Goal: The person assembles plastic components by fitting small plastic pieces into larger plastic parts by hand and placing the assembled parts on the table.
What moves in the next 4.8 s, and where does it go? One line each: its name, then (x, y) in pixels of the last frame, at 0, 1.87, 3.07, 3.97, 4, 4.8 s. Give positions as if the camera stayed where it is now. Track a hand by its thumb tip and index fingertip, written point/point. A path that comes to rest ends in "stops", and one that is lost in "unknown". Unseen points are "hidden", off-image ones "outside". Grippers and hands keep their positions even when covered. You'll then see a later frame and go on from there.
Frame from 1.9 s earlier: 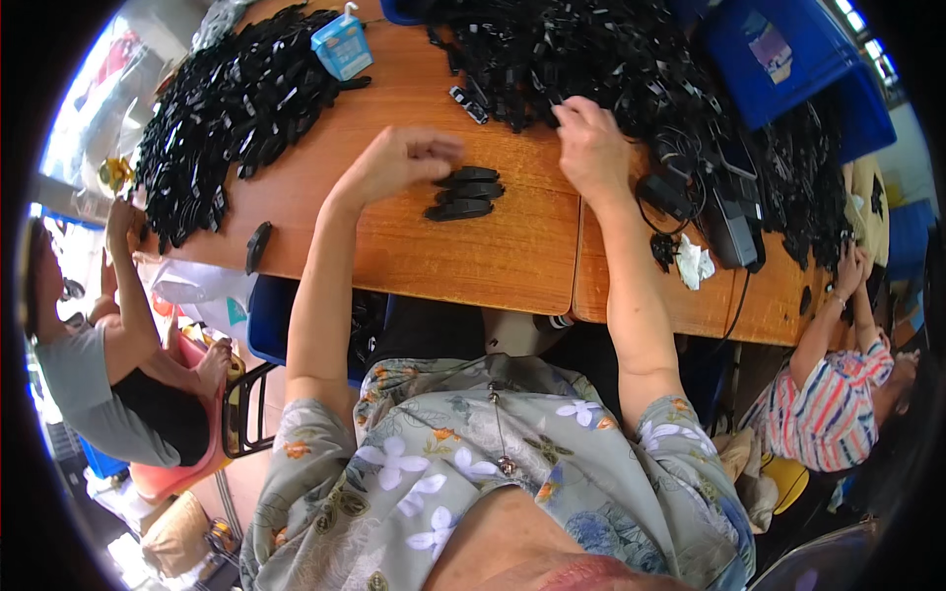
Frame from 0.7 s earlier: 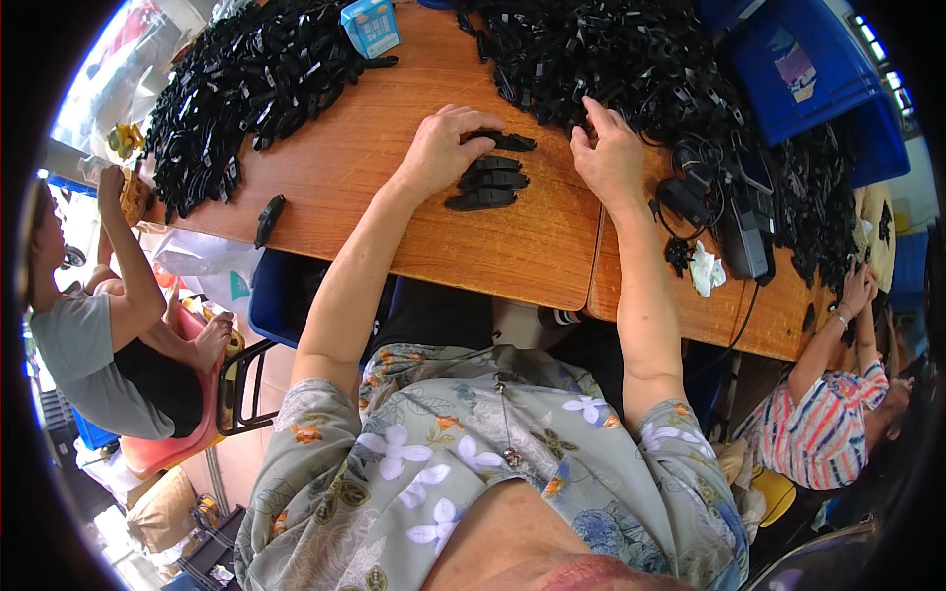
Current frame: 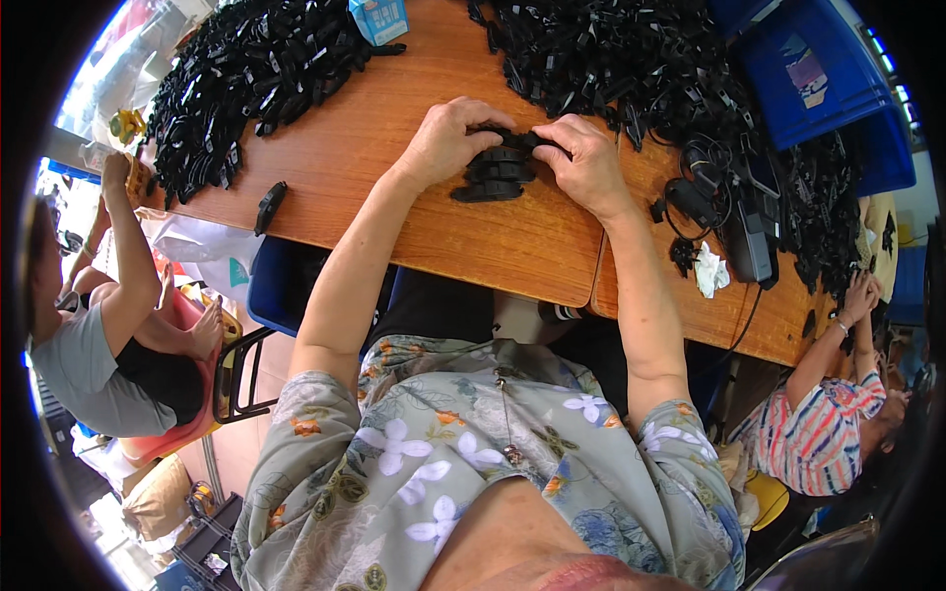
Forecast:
black plastic clip: (500, 136) (518, 164) stops
black plastic clip: hidden (508, 130) (509, 149) stops
black plastic clip: hidden hidden (507, 92) (506, 124) stops
small black plastic insert: hidden hidden (567, 129) (549, 138) (551, 143) (551, 134)
left hand: (499, 140)/(510, 122) (509, 133)/(519, 109) (507, 114)/(514, 94) (499, 128)/(504, 106) (499, 128)/(504, 106) (509, 133)/(519, 112)
right hand: (537, 152)/(536, 132) (543, 144)/(549, 135) (569, 137)/(567, 116) (556, 143)/(571, 155) (556, 145)/(575, 162) (556, 139)/(559, 126)

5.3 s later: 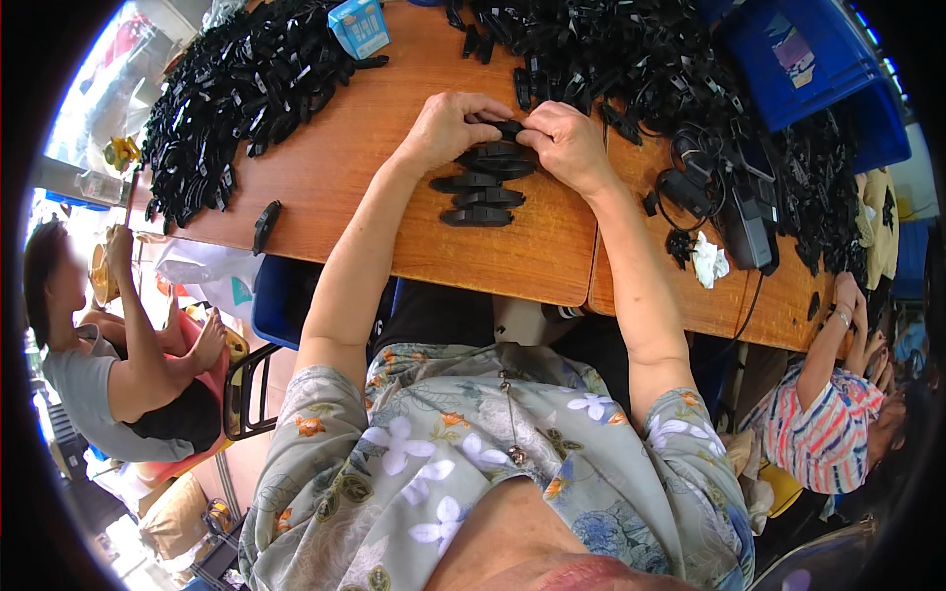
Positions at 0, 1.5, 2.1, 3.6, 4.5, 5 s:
black plastic clip: (498, 127) (364, 120) stops
black plastic clip: hidden (497, 148) (498, 150) (365, 144) stops
black plastic clip: hidden (511, 93) (511, 93) (480, 149) (409, 116) (409, 116)
left hand: (496, 136)/(506, 113) (483, 147)/(490, 130) (495, 156)/(505, 128) (471, 154)/(477, 120) (469, 103)/(505, 73) (481, 144)/(497, 126)
right hand: (520, 135)/(527, 134) (539, 148)/(550, 143) (513, 161)/(524, 155) (521, 150)/(520, 134) (575, 115)/(572, 95) (540, 136)/(538, 140)

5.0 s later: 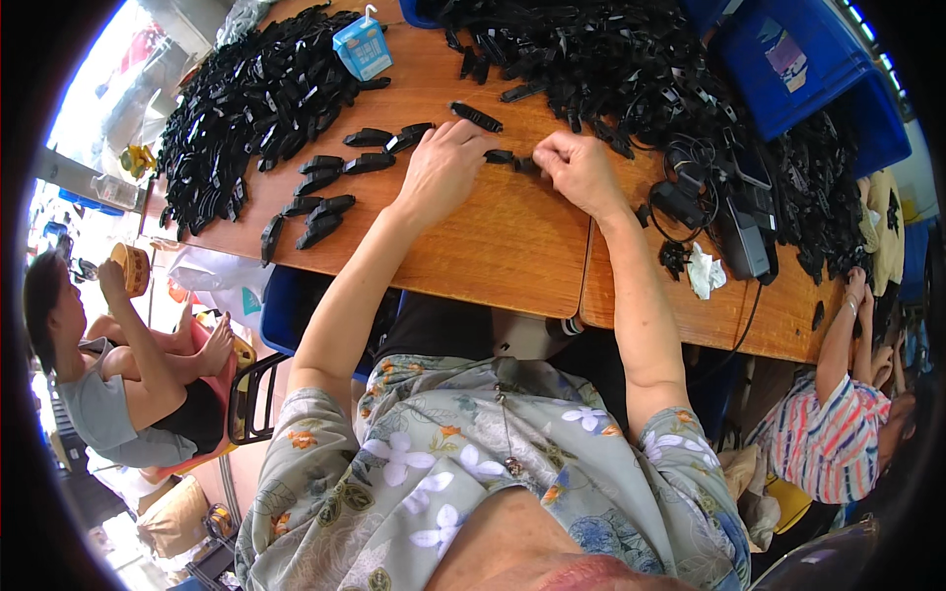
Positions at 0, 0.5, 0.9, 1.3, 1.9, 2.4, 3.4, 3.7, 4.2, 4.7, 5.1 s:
black plastic clip: (498, 157) (475, 169) (479, 174) (482, 178) (402, 158) (391, 166) (391, 166) hidden hidden hidden hidden
black plastic clip: (476, 117) (476, 117) (476, 117) (476, 117) (476, 117) (485, 165) (492, 176) (421, 137) (333, 203) (324, 206) (324, 206)
small black plastic insert: (529, 165) (516, 164) (511, 174) (514, 176) hidden hidden hidden hidden hidden hidden hidden
small black plastic insert: hidden hidden (565, 142) (565, 142) (556, 145) (544, 152) (509, 178) hidden hidden hidden hidden
left hand: (479, 162)/(494, 145) (469, 173)/(472, 139) (481, 180)/(481, 150) (484, 184)/(484, 155) (390, 159)/(400, 130) (469, 187)/(487, 167) (481, 182)/(488, 163) (414, 142)/(407, 128) (330, 213)/(320, 201) (439, 100)/(445, 73) (505, 52)/(486, 29)
right hand: (535, 154)/(534, 157) (515, 174)/(519, 163) (514, 182)/(518, 171) (520, 185)/(523, 174) (556, 148)/(563, 137) (554, 145)/(555, 152) (504, 183)/(508, 169) (511, 164)/(511, 149) (519, 160)/(516, 148) (582, 141)/(577, 118) (544, 152)/(542, 128)

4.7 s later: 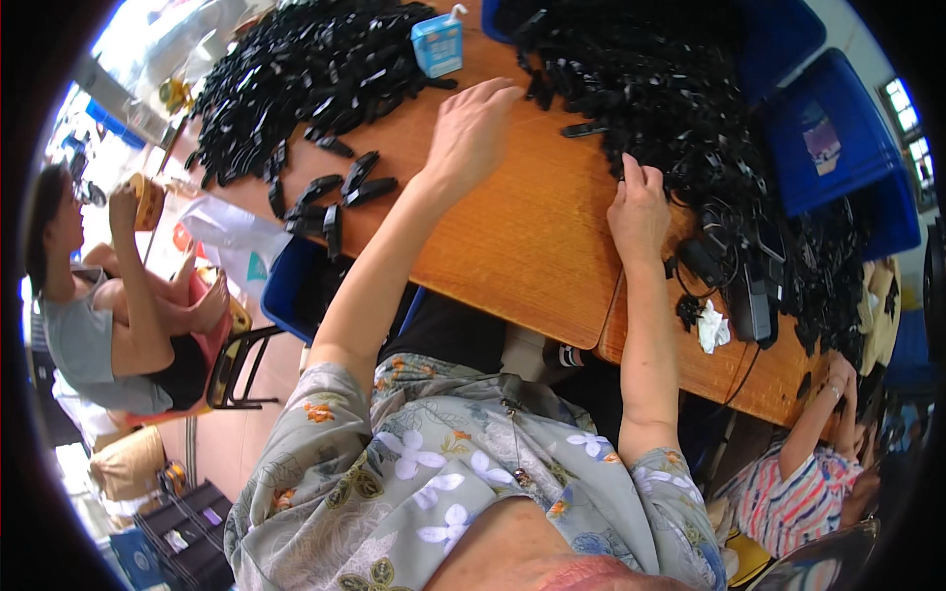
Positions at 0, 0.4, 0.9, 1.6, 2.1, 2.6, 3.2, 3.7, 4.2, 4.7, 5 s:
black plastic clip: (582, 129) (582, 129) (582, 129) (538, 208) (532, 213) (535, 213) (412, 173) (440, 171) stops
black plastic clip: hidden hidden (558, 128) (537, 165) (537, 165) (537, 165) (537, 165) (560, 201) (565, 195) (541, 203) (549, 201)
small black plastic insert: hidden hidden hidden (602, 187) (565, 218) (548, 210) hidden hidden hidden hidden hidden
small black plastic insert: hidden hidden hidden hidden hidden hidden hidden (594, 186) (608, 180) (567, 203) (563, 205)
left hand: (504, 115)/(516, 91) (568, 83)/(553, 56) (558, 139)/(554, 106) (523, 196)/(530, 182) (520, 218)/(528, 193) (515, 214)/(532, 183) (451, 176)/(470, 144) (537, 198)/(569, 184) (553, 203)/(552, 180) (520, 202)/(531, 177) (520, 201)/(533, 174)
right hand: (625, 185)/(625, 162) (588, 188)/(592, 165) (615, 188)/(614, 183) (596, 190)/(603, 181) (559, 225)/(557, 214) (552, 221)/(566, 220) (578, 169)/(584, 159) (590, 188)/(591, 176) (605, 190)/(608, 173) (558, 212)/(559, 195) (559, 213)/(563, 201)

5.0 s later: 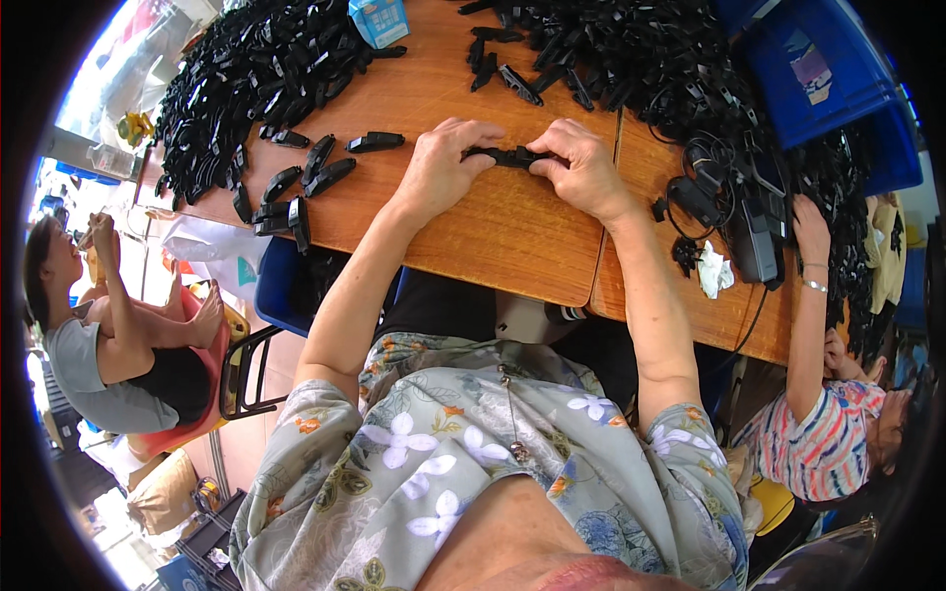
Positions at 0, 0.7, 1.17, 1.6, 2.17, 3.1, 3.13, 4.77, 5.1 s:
black plastic clip: (497, 155) (409, 151) (409, 151) (409, 151) (409, 151) (409, 151) (409, 151) hidden hidden
black plastic clip: (520, 84) (520, 84) (529, 116) (513, 152) (514, 185) (492, 160) (494, 161) hidden (362, 123)
black plastic clip: hidden hidden (478, 65) (484, 125) (470, 123) (470, 123) (470, 123) (496, 157) (496, 161)
left hand: (487, 160)/(497, 130) (414, 128)/(438, 93) (505, 118)/(520, 92) (495, 153)/(496, 134) (497, 184)/(533, 166) (472, 160)/(483, 133) (475, 162)/(485, 134) (479, 161)/(489, 131) (473, 167)/(485, 136)
right hand: (530, 166)/(532, 152) (617, 115)/(627, 84) (609, 125)/(597, 95) (601, 127)/(602, 120) (566, 153)/(560, 148) (533, 145)/(529, 127) (534, 149)/(531, 131) (535, 161)/(538, 148) (511, 172)/(524, 163)

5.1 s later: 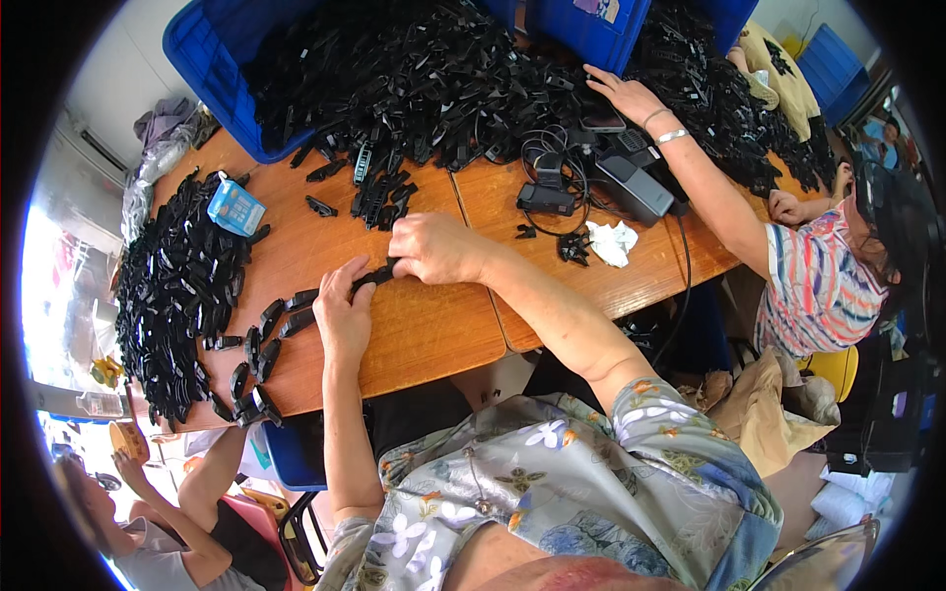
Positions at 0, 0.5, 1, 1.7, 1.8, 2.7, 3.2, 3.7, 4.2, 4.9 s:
black plastic clip: (375, 276) (376, 274) (298, 315) stops
black plastic clip: (321, 207) (321, 207) (308, 201) (379, 252) (372, 261) (370, 267) (401, 270) (392, 259) (390, 262) (336, 287)
left hand: (367, 288)/(361, 258) (373, 281)/(366, 252) (331, 236)/(331, 194) (373, 256)/(374, 247) (351, 261)/(353, 247) (365, 278)/(359, 262) (380, 266)/(393, 243) (382, 269)/(385, 246) (384, 271)/(381, 237) (379, 216)/(378, 192)
right hand: (396, 274)/(402, 261) (390, 276)/(388, 264) (410, 221)/(403, 206) (433, 208)/(426, 207) (440, 191)/(435, 187) (431, 215)/(436, 221) (419, 222)/(426, 212) (412, 253)/(410, 239) (414, 257)/(421, 246) (413, 225)/(410, 217)

